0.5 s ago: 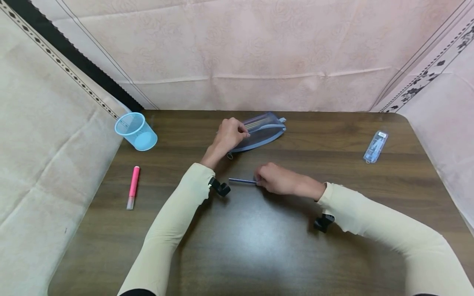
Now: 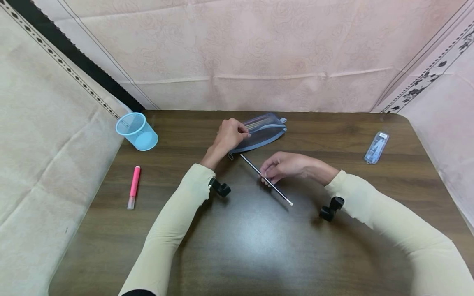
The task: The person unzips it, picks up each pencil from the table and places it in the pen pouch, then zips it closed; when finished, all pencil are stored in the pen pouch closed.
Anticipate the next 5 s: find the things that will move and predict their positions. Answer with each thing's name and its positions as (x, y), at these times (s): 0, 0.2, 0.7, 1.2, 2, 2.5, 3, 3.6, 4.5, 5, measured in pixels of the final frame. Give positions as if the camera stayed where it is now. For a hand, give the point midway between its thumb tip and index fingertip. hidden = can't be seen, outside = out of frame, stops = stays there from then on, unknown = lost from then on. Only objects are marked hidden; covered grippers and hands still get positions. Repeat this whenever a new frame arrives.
dark pencil with white eraser: (267, 179) (266, 171) (263, 147) (255, 140) hidden hidden hidden hidden hidden hidden
left hand: (248, 135) (248, 135) (248, 135) (248, 134) (248, 135) (243, 134) (224, 148) (229, 150) (233, 145) (234, 145)
right hand: (260, 177) (261, 168) (262, 143) (258, 134) (256, 131) (250, 148) (232, 162) (236, 158) (237, 150) (246, 140)

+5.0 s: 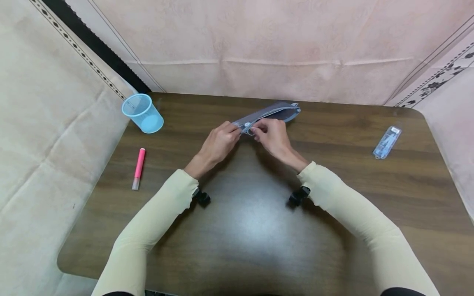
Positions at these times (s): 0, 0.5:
blue mesh pen pouch: (265, 116) (258, 125)
left hand: (239, 132) (233, 142)
right hand: (251, 128) (299, 124)

